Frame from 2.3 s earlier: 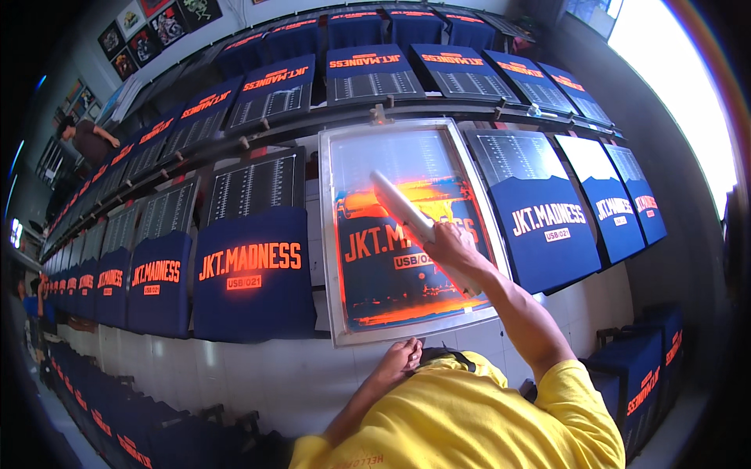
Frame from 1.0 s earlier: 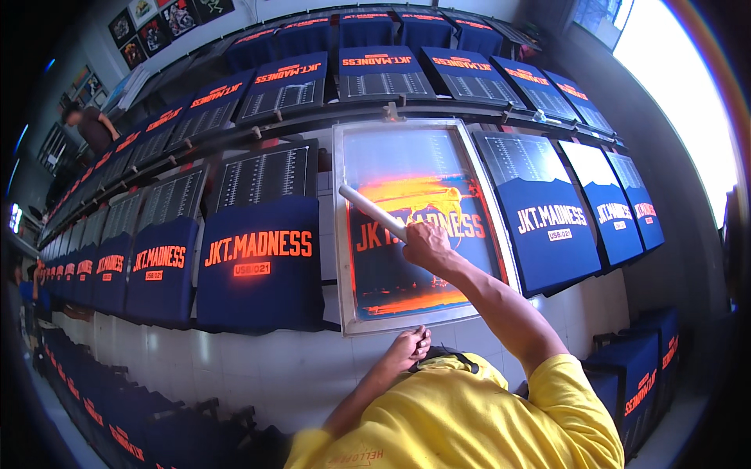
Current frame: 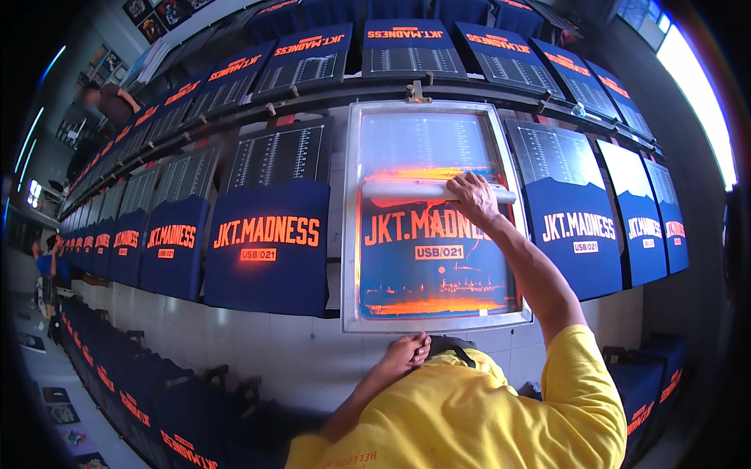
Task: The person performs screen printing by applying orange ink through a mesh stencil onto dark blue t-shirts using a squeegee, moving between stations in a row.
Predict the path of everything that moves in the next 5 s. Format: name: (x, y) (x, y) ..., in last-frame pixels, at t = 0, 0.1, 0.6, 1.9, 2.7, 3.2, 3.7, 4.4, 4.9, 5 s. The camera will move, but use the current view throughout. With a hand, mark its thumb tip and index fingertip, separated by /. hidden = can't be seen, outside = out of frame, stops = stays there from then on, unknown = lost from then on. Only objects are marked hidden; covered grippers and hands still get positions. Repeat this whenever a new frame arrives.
squeegee with a silver handle: (437, 191) (436, 197) (430, 179) (435, 302) (434, 300) (436, 295) (430, 304) (425, 220) (426, 191) (431, 217)
left hand: (423, 333)/(425, 344) (423, 334)/(425, 346) (420, 334)/(423, 347) (424, 331)/(422, 342) (422, 333)/(426, 344) (366, 308)/(369, 289) (364, 309)/(370, 295) (362, 220)/(367, 216) (359, 190)/(368, 184) (361, 217)/(369, 212)
right hand: (452, 202)/(452, 189) (452, 209)/(451, 197) (453, 177)/(445, 167) (458, 312)/(455, 297) (457, 309)/(450, 298) (462, 297)/(456, 285) (496, 308)/(493, 295) (487, 232)/(486, 225) (486, 197)/(484, 193) (495, 221)/(495, 217)

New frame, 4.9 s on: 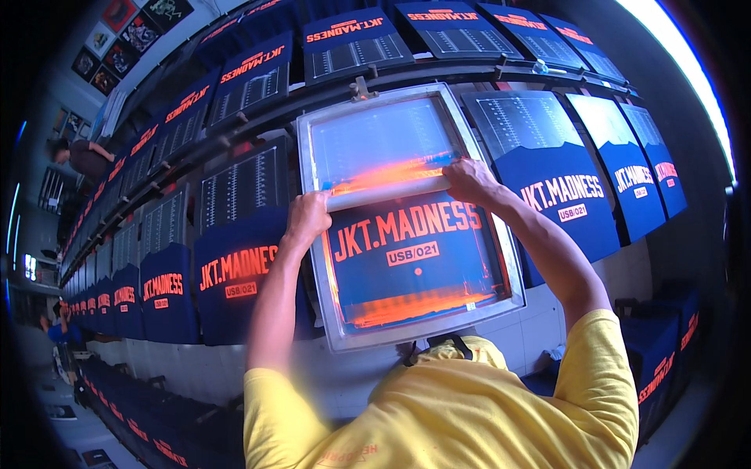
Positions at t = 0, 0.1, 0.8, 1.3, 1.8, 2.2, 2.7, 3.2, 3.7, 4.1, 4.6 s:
squeegee with a silver handle: (387, 193) (396, 220) (431, 290) (431, 307) (410, 212) (399, 185) (402, 174) (425, 303) (424, 319) stops
left hand: (320, 209)/(327, 200) (325, 237)/(332, 229) (363, 308)/(369, 299) (365, 325)/(372, 313) (345, 234)/(351, 226) (331, 205)/(339, 196) (320, 195)/(324, 182) (354, 322)/(361, 311) (374, 348)/(369, 324) (322, 317)/(319, 314) (316, 312)/(319, 311)
right hand: (453, 184)/(451, 180) (467, 209)/(465, 205) (495, 282)/(495, 274) (500, 295)/(497, 285) (473, 203)/(473, 197) (468, 176)/(463, 171) (485, 160)/(483, 153) (493, 295)/(490, 287) (476, 331)/(484, 298) (513, 265)/(510, 259) (511, 263)/(507, 259)

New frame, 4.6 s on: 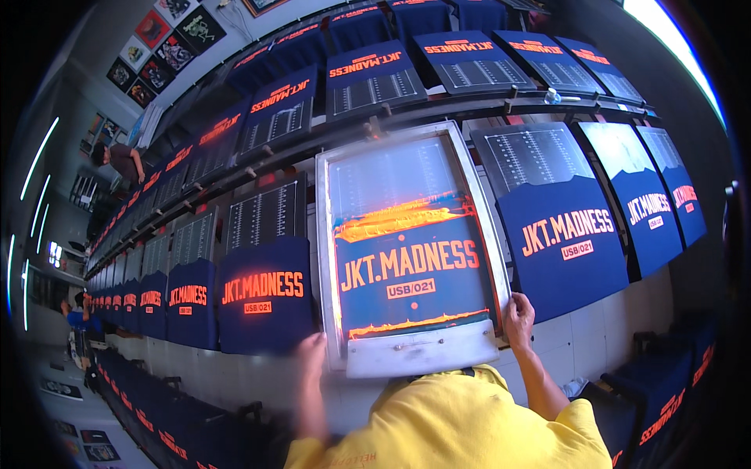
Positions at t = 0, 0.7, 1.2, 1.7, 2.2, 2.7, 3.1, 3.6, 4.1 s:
squeegee with a silver handle: (422, 349) (421, 345) (509, 335) (581, 313) (581, 302) (578, 304) (576, 304) (576, 302) (578, 297)
aluminium-framed mesh printing screen: (408, 244) (407, 244) (486, 224) (563, 220) (565, 211) (560, 213) (556, 213) (562, 214) (562, 214)
left hand: (323, 334)/(327, 333) (313, 327)/(319, 326) (389, 333)/(392, 331) (492, 312)/(489, 317) (494, 300)/(492, 310) (496, 299)/(491, 308) (496, 300)/(491, 305) (501, 294)/(494, 309) (571, 338)/(565, 357)
right hand: (512, 299)/(509, 296) (510, 292)/(509, 284) (582, 272)/(578, 265) (630, 262)/(626, 257) (629, 253)/(625, 249) (627, 254)/(623, 248) (624, 255)/(621, 249) (625, 251)/(623, 242) (616, 306)/(605, 293)

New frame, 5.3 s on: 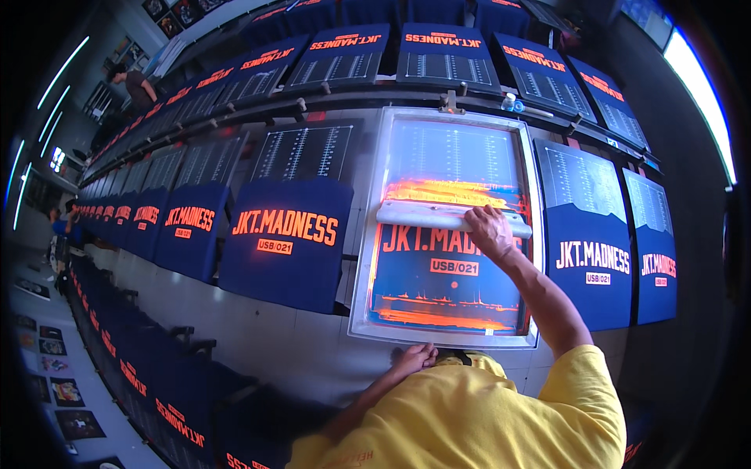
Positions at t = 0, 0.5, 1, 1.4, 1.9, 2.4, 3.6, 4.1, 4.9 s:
squeegee with a silver handle: (452, 218) (456, 218) (450, 306) (448, 310) (446, 308) (445, 306) (444, 208) (453, 272) (454, 310)
left hand: (432, 341)/(434, 355) (432, 339)/(433, 354) (434, 339)/(434, 351) (434, 341)/(432, 350) (424, 342)/(427, 347) (380, 310)/(388, 295) (386, 195)/(394, 190) (387, 264)/(395, 256) (393, 307)/(401, 299)
right hand: (471, 227)/(471, 218) (478, 229)/(474, 215) (473, 318)/(469, 308) (468, 325)/(465, 315) (469, 320)/(463, 310) (502, 321)/(500, 310) (504, 213)/(503, 208) (520, 286)/(521, 281) (516, 329)/(516, 319)

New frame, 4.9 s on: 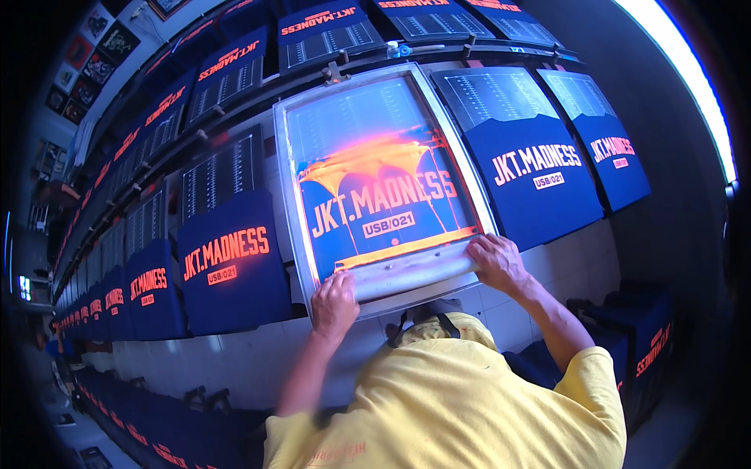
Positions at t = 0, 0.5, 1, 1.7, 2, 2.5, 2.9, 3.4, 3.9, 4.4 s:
squeegee with a silver handle: (412, 269) (402, 237) (379, 170) (379, 171) (403, 263) (408, 290) (410, 290) (410, 297) (408, 293) (445, 294)
aluminium-framed mesh printing screen: (381, 186) (381, 186) (381, 186) (381, 186) (381, 186) (381, 186) (378, 186) (378, 187) (377, 188) (410, 174)
left hand: (346, 289)/(350, 279) (339, 262)/(343, 250) (319, 192)/(324, 185) (308, 195)/(311, 188) (336, 285)/(341, 273) (355, 323)/(355, 300) (306, 297)/(296, 287) (299, 292)/(304, 296) (297, 288)/(302, 296) (324, 282)/(330, 287)
right hand: (479, 264)/(474, 254) (467, 224)/(463, 216) (443, 154)/(439, 151) (458, 159)/(455, 151) (476, 253)/(471, 245) (461, 302)/(465, 270) (497, 237)/(497, 230) (494, 232)/(492, 230) (493, 229)/(489, 225) (538, 232)/(534, 225)

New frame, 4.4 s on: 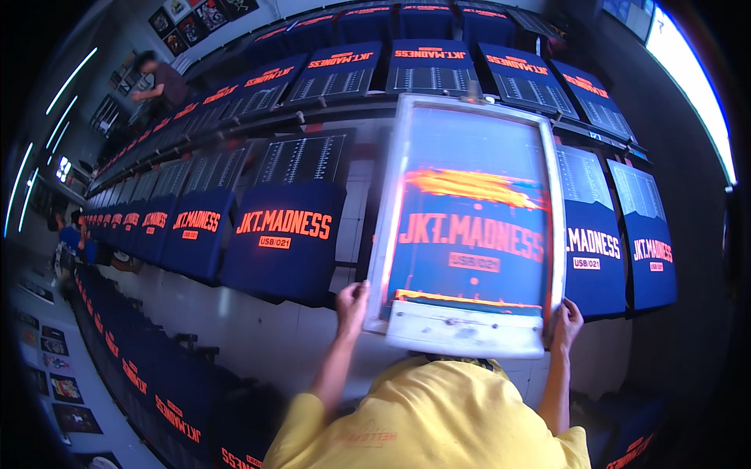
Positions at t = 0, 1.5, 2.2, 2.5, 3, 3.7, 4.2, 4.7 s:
squeegee with a silver handle: (466, 331) (580, 338) (577, 337) (577, 331) stops
aluminium-framed mesh printing screen: (472, 218) (582, 245) (577, 247) stops
left hand: (366, 282)/(368, 289) (523, 308)/(516, 310) (509, 316)/(501, 319) (510, 308)/(501, 311) (507, 303)/(498, 309) (516, 302)/(508, 310) stops
right hand: (563, 304)/(562, 297) (634, 312)/(632, 306) (631, 304)/(629, 299) (629, 302)/(627, 296) stops

